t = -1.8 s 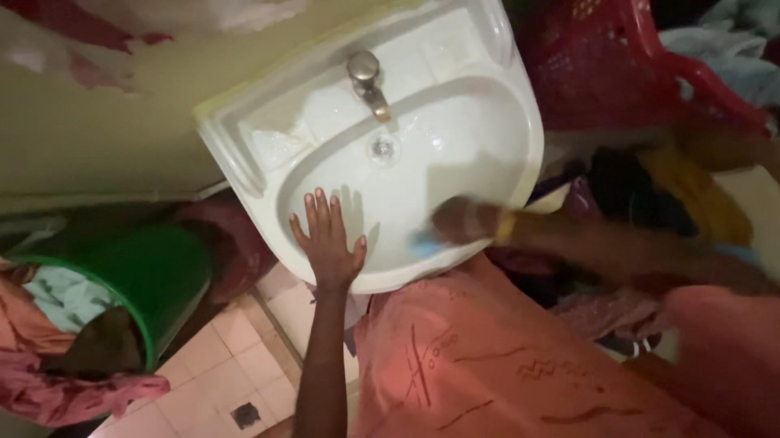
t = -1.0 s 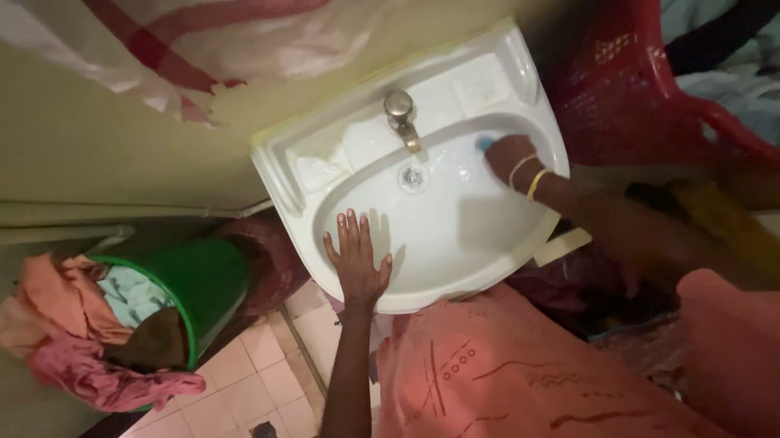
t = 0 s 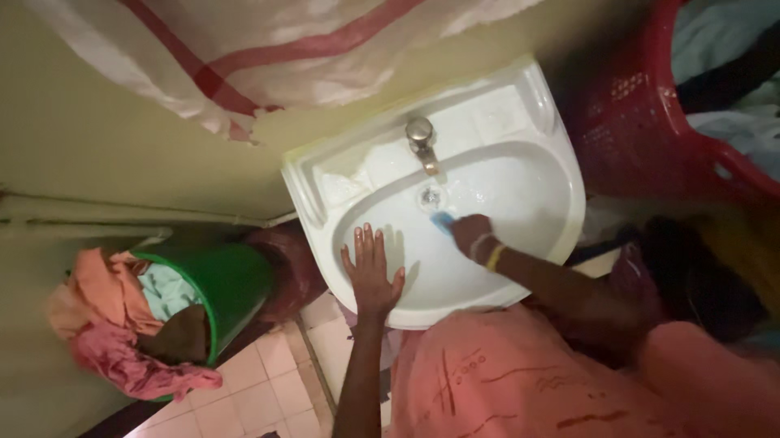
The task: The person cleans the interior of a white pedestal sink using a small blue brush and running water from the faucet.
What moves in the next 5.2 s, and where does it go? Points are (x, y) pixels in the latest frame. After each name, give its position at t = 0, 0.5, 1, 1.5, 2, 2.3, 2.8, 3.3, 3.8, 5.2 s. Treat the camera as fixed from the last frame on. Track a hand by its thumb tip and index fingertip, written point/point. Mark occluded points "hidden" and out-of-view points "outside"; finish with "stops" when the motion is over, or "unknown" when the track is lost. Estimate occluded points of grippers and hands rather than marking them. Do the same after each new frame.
small blue scrub brush: (444, 223) (455, 180) (452, 178) (489, 161) (522, 151) (525, 153) (485, 164) (452, 180) (425, 187) (407, 196)
left hand: (404, 270)/(379, 233) (403, 268)/(378, 232) (401, 266)/(376, 233) (401, 267)/(376, 233) (399, 266)/(376, 234) (399, 271)/(378, 239) (409, 271)/(385, 240) (406, 272)/(384, 240) (406, 269)/(380, 237) (406, 273)/(367, 245)
right hand: (457, 234)/(459, 238) (464, 190)/(465, 195) (457, 181)/(456, 185) (493, 173)/(498, 179) (529, 162)/(534, 165) (527, 159)/(537, 165) (490, 176)/(483, 180) (458, 189)/(461, 202) (434, 190)/(435, 200) (426, 202)/(423, 205)

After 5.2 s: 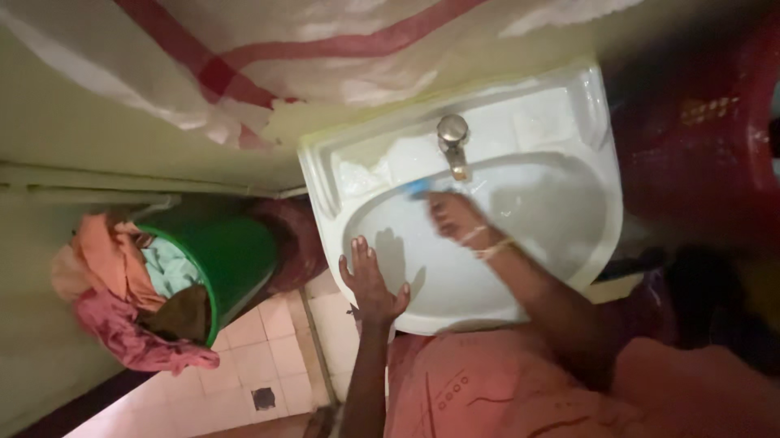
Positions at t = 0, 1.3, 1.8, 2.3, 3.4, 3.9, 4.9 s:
small blue scrub brush: (419, 190) (375, 201) (481, 175) (500, 168) (558, 167) (413, 185) (514, 173)
right hand: (438, 198)/(435, 202) (385, 216)/(387, 227) (486, 191)/(474, 186) (515, 182)/(501, 186) (567, 180)/(554, 179) (423, 204)/(410, 199) (503, 184)/(498, 185)

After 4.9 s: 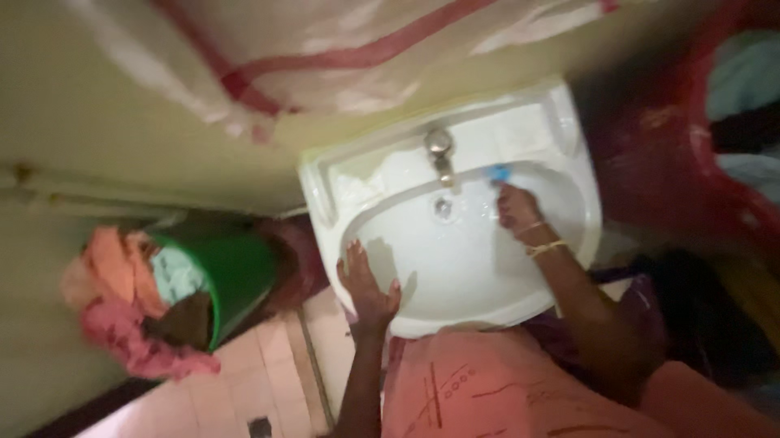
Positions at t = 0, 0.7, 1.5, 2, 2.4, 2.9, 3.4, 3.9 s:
small blue scrub brush: (500, 178) (402, 200) (371, 217) (460, 178) (493, 167) (553, 214) (531, 184) (528, 196)
right hand: (490, 189)/(486, 190) (408, 207)/(411, 215) (387, 233)/(384, 235) (467, 183)/(462, 184) (498, 178)/(488, 178) (542, 221)/(545, 226) (529, 195)/(534, 208) (534, 213)/(536, 217)

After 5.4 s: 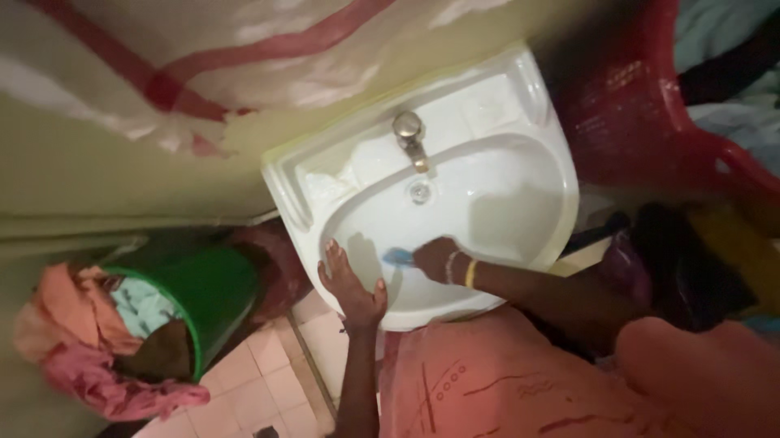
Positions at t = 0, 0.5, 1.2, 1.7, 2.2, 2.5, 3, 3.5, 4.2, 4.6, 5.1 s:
small blue scrub brush: (400, 257) (491, 228) (445, 251) (482, 186) (485, 91) (500, 93) (438, 130) (430, 137) (367, 141) (331, 160) (379, 184)
left hand: (381, 277)/(341, 249) (376, 273)/(336, 247) (378, 274)/(336, 248) (376, 273)/(336, 246) (376, 274)/(338, 246) (376, 273)/(336, 247) (378, 272)/(339, 245) (376, 270)/(338, 244) (396, 265)/(364, 231) (379, 258)/(349, 228) (365, 266)/(339, 240)
right hand: (428, 255)/(427, 254) (496, 233)/(491, 228) (462, 254)/(454, 250) (500, 200)/(509, 197) (497, 121)/(495, 124) (507, 117)/(508, 122) (472, 134)/(471, 135) (458, 152)/(458, 155) (375, 166)/(374, 156) (355, 161)/(343, 158) (393, 201)/(397, 214)

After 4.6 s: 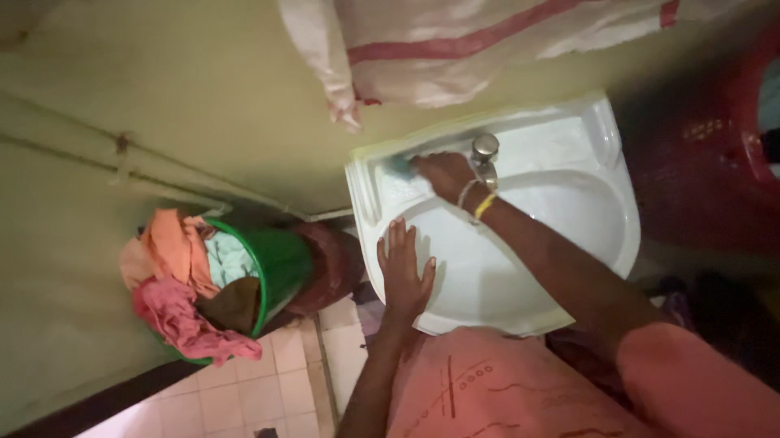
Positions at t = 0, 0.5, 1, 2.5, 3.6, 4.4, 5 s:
small blue scrub brush: (403, 167) (437, 199) (483, 181) (575, 148) (503, 189) (395, 204) (408, 185)
left hand: (434, 261)/(413, 228) (418, 266)/(401, 237) (441, 269)/(427, 238) (443, 265)/(433, 236) (468, 261)/(463, 246) (397, 231)/(395, 224) (397, 206)/(398, 203)
right hand: (424, 171)/(413, 167) (447, 217)/(448, 230) (478, 208)/(473, 211) (588, 169)/(586, 174) (514, 208)/(519, 216) (486, 267)/(474, 276) (505, 264)/(493, 269)

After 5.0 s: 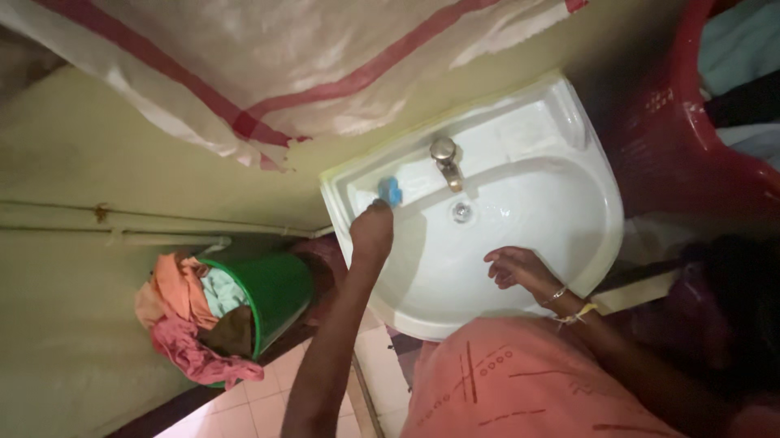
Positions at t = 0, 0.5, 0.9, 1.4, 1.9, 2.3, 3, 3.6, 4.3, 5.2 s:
small blue scrub brush: (390, 192) (426, 176) (427, 225) (398, 230) (446, 200) (383, 237) (395, 221) (431, 174) (431, 185) (452, 210)
left hand: (383, 215)/(384, 212) (421, 204)/(421, 202) (427, 238)/(430, 245) (388, 240)/(392, 239) (440, 210)/(442, 211) (387, 243)/(390, 243) (394, 235)/(401, 237) (420, 199)/(421, 198) (424, 200)/(425, 202) (433, 221)/(435, 222)
right hand: (496, 256)/(487, 261) (509, 258)/(500, 262) (525, 256)/(514, 259) (535, 250)/(528, 249) (542, 249)/(534, 246) (542, 250)/(535, 245) (539, 249)/(532, 245) (531, 244)/(524, 242) (447, 203)/(438, 159) (470, 183)/(434, 165)

